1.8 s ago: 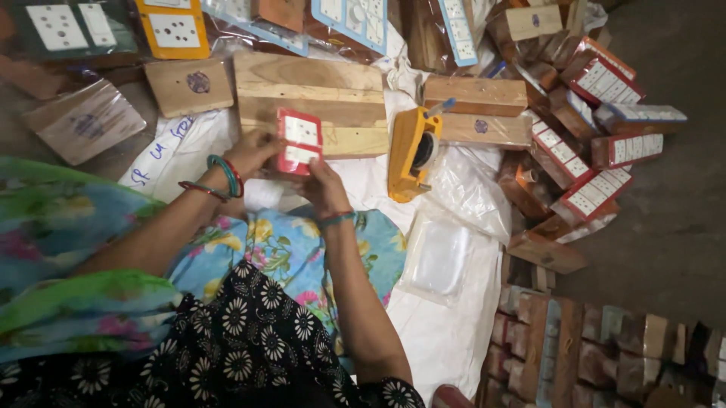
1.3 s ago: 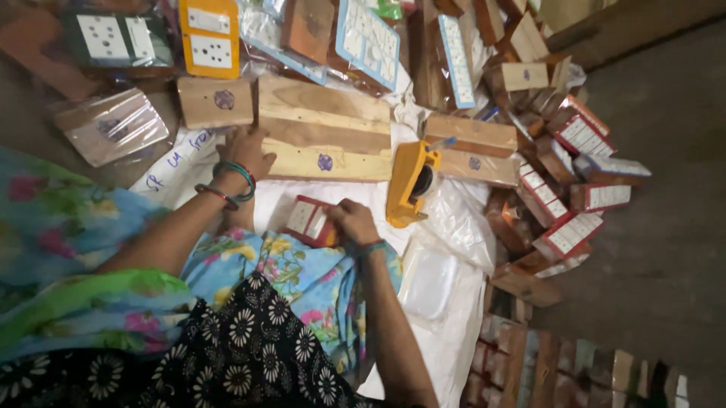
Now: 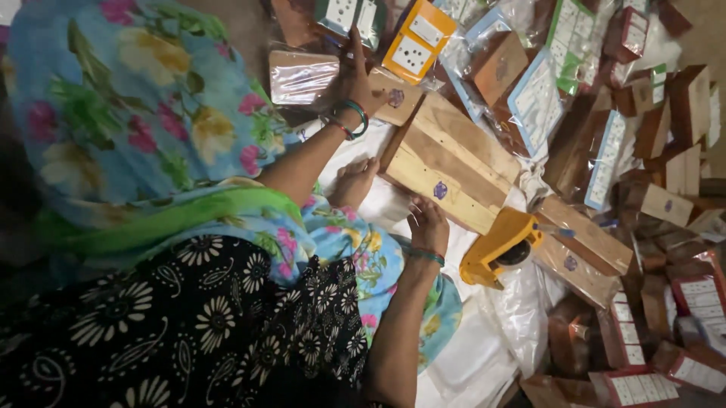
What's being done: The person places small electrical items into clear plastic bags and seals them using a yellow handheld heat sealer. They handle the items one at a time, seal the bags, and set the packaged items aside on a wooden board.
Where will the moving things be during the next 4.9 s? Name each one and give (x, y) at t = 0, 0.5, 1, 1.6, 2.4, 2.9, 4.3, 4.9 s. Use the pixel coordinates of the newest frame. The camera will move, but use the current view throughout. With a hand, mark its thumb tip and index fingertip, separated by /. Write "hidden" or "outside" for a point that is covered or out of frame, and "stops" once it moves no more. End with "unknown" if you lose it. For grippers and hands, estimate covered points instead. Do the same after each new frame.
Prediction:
small stamped wooden switch box in clear plastic: (392, 96) (426, 134) (431, 198) (415, 208) (441, 189) (433, 197) (438, 167) (438, 176)
left hand: (386, 92)/(347, 28) (415, 119)/(413, 103) (434, 169)/(431, 171) (433, 165)/(425, 174) (437, 185)/(450, 163) unknown
right hand: (431, 192)/(423, 184) (457, 201)/(439, 188) (467, 205)/(458, 197) (466, 201)/(450, 207) (421, 193)/(448, 182) (422, 196)/(446, 183) (428, 192)/(442, 171) (428, 195)/(438, 176)

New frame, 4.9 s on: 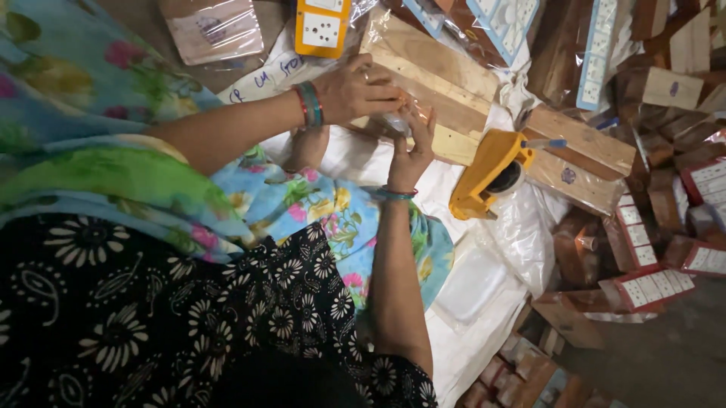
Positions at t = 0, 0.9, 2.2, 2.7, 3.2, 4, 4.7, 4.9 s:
small stamped wooden switch box in clear plastic: (403, 110) (395, 111) (397, 117) (404, 111) (394, 103) (388, 105) (389, 114) (389, 112)
left hand: (375, 105)/(395, 101) (396, 91)/(392, 72) (399, 123)/(401, 119) (380, 105)/(403, 88) (372, 110)/(378, 85) (355, 115)/(373, 95) (390, 98)/(396, 84) (390, 92)/(387, 56)
right hand: (398, 134)/(404, 111) (420, 103)/(419, 96) (396, 124)/(402, 106) (404, 121)/(433, 104) (406, 128)/(423, 109) (401, 125)/(405, 108) (406, 107)/(413, 97) (412, 105)/(418, 91)

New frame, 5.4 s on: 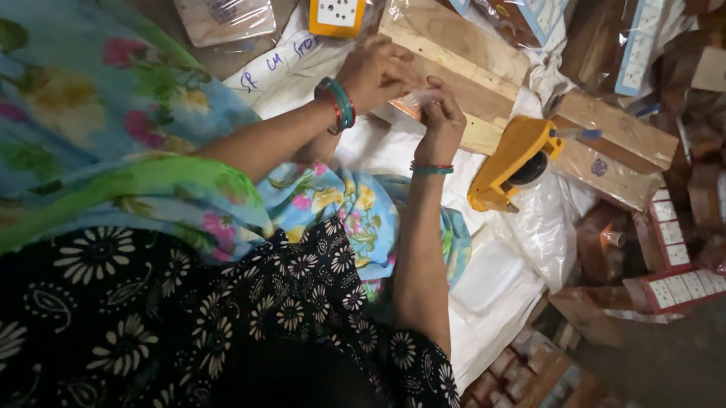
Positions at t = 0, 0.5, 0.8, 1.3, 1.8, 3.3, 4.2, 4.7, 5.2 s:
small stamped wooden switch box in clear plastic: (408, 105) (419, 108) (410, 103) (407, 101) (403, 99) (420, 105) (423, 104) (425, 102) (426, 98)
left hand: (404, 92)/(412, 78) (399, 108)/(407, 101) (401, 98)/(405, 94) (404, 91)/(414, 77) (399, 79)/(406, 76) (412, 109)/(412, 104) (405, 103)/(410, 103) (414, 108)/(413, 103) (414, 107)/(420, 101)
right hand: (428, 102)/(424, 93) (415, 129)/(412, 107) (410, 113)/(421, 83) (412, 104)/(420, 87) (420, 93)/(420, 92) (554, 198)/(555, 201) (494, 209)/(490, 212) (479, 141)/(472, 137) (428, 111)/(443, 119)

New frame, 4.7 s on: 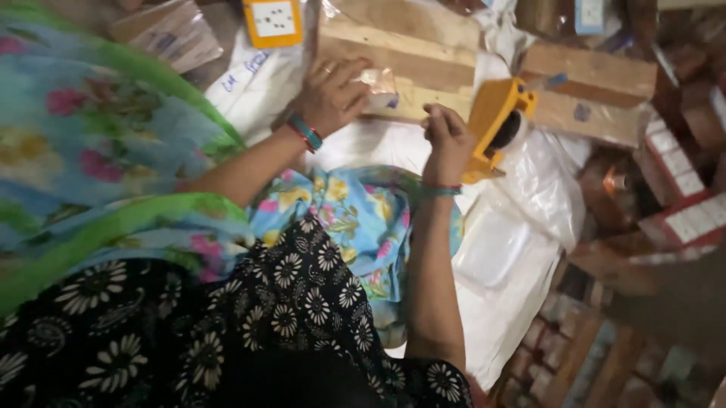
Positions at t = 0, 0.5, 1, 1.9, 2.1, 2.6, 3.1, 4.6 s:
small stamped wooden switch box in clear plastic: (372, 88) (374, 84) (372, 91) (387, 95) (387, 93) (385, 89) (370, 88) (367, 84)
left hand: (363, 97)/(361, 92) (362, 95)/(366, 88) (356, 113)/(362, 77) (357, 107)/(370, 76) (360, 108)/(372, 75) (360, 105)/(370, 69) (354, 94)/(324, 34) (368, 90)/(382, 48)
right hand: (436, 112)/(429, 111) (381, 97)/(398, 100) (387, 116)/(395, 117) (518, 162)/(512, 166) (494, 185)/(489, 189) (475, 177)/(476, 182) (410, 107)/(407, 101) (367, 124)/(374, 128)

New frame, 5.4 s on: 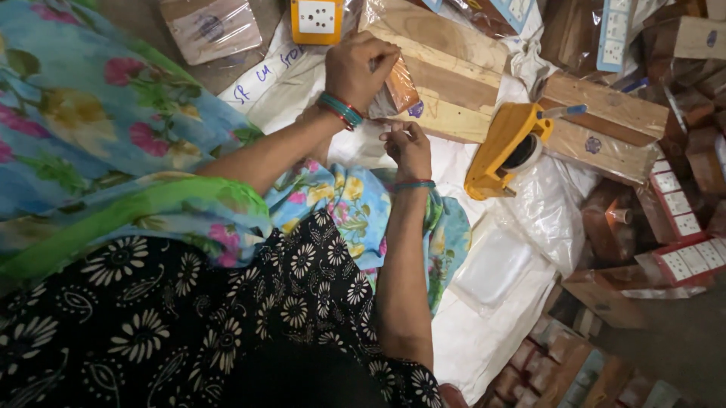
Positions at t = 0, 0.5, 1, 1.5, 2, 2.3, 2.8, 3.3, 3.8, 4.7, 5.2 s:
small stamped wooden switch box in clear plastic: (394, 87) (408, 100) (420, 98) (415, 101) (411, 87) (416, 98) (416, 105) (425, 102) (422, 100) (430, 98) (428, 98)
left hand: (396, 58)/(394, 53) (400, 110)/(401, 83) (399, 104)/(407, 83) (402, 92)/(406, 82) (404, 87)/(406, 36) (405, 92)/(423, 62) (413, 120)/(426, 74) (412, 116)/(432, 81) (411, 112)/(425, 81) (419, 112)/(447, 82) (424, 110)/(438, 78)
right hand: (396, 127)/(397, 128) (539, 183)/(540, 184) (529, 195)/(525, 195) (499, 173)/(496, 173) (414, 74)/(425, 63) (425, 92)/(450, 94) (434, 123)/(437, 115) (533, 181)/(533, 179) (520, 202)/(515, 204) (436, 108)/(447, 110) (423, 115)/(428, 129)

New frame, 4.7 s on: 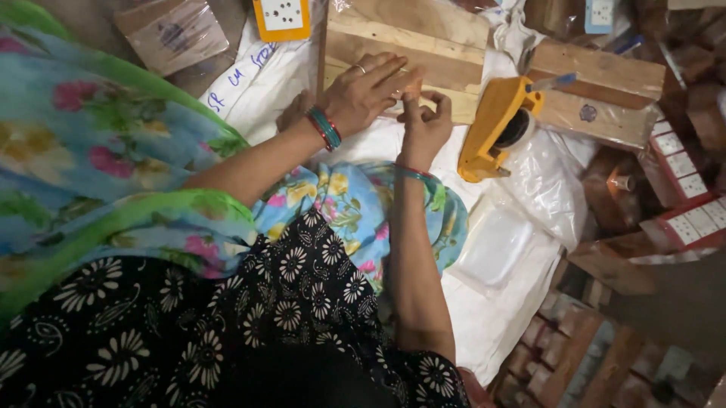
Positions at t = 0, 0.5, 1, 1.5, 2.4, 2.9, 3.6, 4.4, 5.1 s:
small stamped wooden switch box in clear plastic: (403, 86) (401, 87) (388, 78) (373, 72) (360, 65) (359, 76) (392, 88) (388, 86) (400, 95)
left hand: (393, 103)/(417, 68) (398, 100)/(409, 65) (376, 86)/(381, 55) (345, 42)/(345, 37) (339, 40)/(324, 24) (345, 61)/(341, 35) (357, 85)/(364, 66) (364, 116)/(394, 70) (393, 125)/(414, 97)
right hand: (411, 96)/(423, 98) (401, 104)/(408, 117) (390, 120)/(396, 122) (393, 118)/(393, 121) (394, 115)/(393, 117) (397, 115)/(397, 116) (528, 156)/(530, 156) (529, 166)/(526, 167) (523, 150)/(522, 149)

